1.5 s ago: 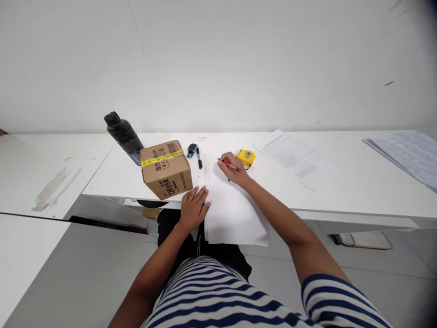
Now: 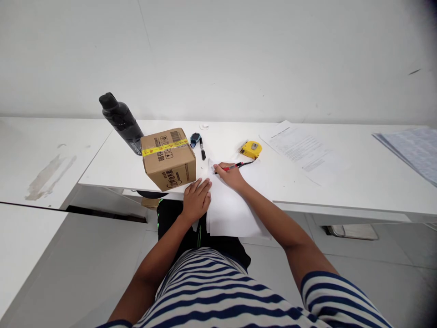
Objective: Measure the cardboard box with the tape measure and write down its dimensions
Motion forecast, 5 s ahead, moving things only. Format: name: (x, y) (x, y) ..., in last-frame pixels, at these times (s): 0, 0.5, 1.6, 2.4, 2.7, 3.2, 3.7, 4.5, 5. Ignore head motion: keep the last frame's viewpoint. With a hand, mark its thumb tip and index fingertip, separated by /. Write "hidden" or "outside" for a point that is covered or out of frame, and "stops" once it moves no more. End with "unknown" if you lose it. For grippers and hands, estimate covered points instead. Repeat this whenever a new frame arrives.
small cardboard box with yellow tape: (168, 159) (168, 159) (168, 159) (170, 162) (170, 163) (178, 169) (175, 163) (169, 165) (171, 171)
yellow tape measure: (251, 149) (251, 149) (251, 149) (244, 147) (210, 126) (142, 145) (201, 143) (165, 131) (146, 139)
red pen: (228, 168) (228, 168) (212, 171) (200, 183) stops
left hand: (208, 194)/(212, 183) (208, 194)/(213, 183) (206, 194)/(210, 185) (151, 168)/(145, 153) (150, 166)/(144, 151) (150, 165)/(142, 152) (149, 164)/(146, 151) (141, 156)/(124, 144) (152, 157)/(143, 144)
right hand: (214, 165)/(217, 175) (214, 165)/(217, 175) (221, 164)/(217, 154) (239, 150)/(250, 145) (206, 136)/(216, 116) (142, 153)/(136, 133) (198, 153)/(198, 134) (161, 140)/(168, 119) (145, 147)/(146, 127)

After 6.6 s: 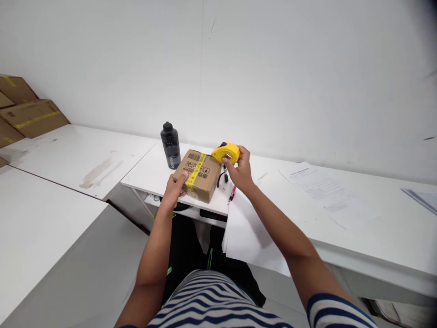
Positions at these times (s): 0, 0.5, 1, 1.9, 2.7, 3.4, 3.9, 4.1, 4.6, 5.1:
yellow tape measure: (227, 153) (227, 162) (211, 160) (182, 157) (219, 161) (201, 159) (197, 153) (219, 152) (262, 170) (276, 169)
left hand: (186, 172)/(184, 172) (181, 181)/(175, 175) (187, 175)/(178, 166) (187, 175)/(175, 164) (186, 175)/(182, 166) (186, 175)/(178, 165) (186, 177)/(174, 165) (186, 174)/(180, 165) (180, 170)/(177, 165) (226, 210)/(225, 195)
right hand: (224, 159)/(234, 147) (227, 159)/(230, 158) unknown

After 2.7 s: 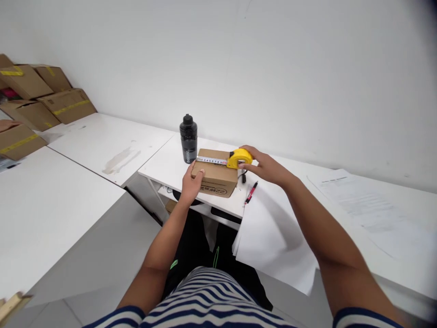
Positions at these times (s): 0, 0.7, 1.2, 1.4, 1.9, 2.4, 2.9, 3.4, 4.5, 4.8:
yellow tape measure: (240, 159) (221, 155) (216, 147) (240, 149) (286, 172) (304, 174) stops
red pen: (251, 192) (251, 192) (251, 192) (251, 192) (251, 192) (251, 192) (283, 202) (268, 199) stops
left hand: (201, 170)/(198, 160) (201, 170)/(194, 159) (201, 172)/(189, 158) (201, 169)/(196, 159) (196, 164)/(193, 159) (241, 211)/(241, 195) (247, 220)/(252, 206) stops
right hand: (239, 165)/(235, 153) (220, 162)/(220, 149) (213, 154)/(218, 141) (237, 154)/(245, 143) (280, 174)/(290, 170) (267, 177)/(264, 170) (264, 183)/(256, 191) (251, 191)/(255, 201) stops

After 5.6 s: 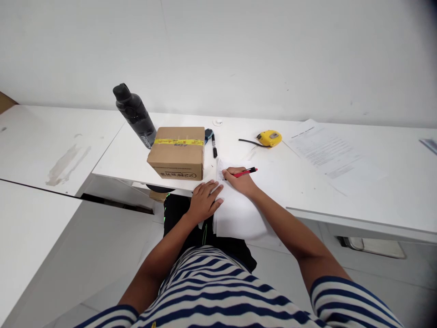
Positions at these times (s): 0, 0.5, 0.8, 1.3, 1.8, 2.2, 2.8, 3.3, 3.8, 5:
small cardboard box with yellow tape: (178, 152) (178, 152) (178, 152) (181, 159) (183, 165) (182, 164) (180, 159) (181, 164) (184, 171) (185, 171)
yellow tape measure: (270, 138) (264, 141) (263, 139) (233, 124) (146, 140) (161, 142) (189, 139) (166, 123) (162, 135) (164, 137)
red pen: (242, 173) (210, 164) (210, 164) (210, 164) (210, 164) (210, 164) (210, 164) (210, 164) hidden hidden
left hand: (221, 200)/(222, 187) (214, 201)/(217, 185) (152, 160)/(135, 146) (156, 155)/(151, 143) (155, 155)/(153, 143) (153, 154)/(155, 145) (154, 152)/(153, 142) (152, 162)/(132, 148) (161, 152)/(160, 146) (162, 147)/(166, 146)
right hand: (224, 169)/(227, 179) (256, 147)/(270, 135) (262, 138)/(272, 142) (230, 123)/(247, 110) (150, 145)/(142, 125) (167, 150)/(159, 126) (189, 149)/(190, 123) (162, 130)/(176, 117) (162, 141)/(161, 116) (166, 146)/(167, 121)

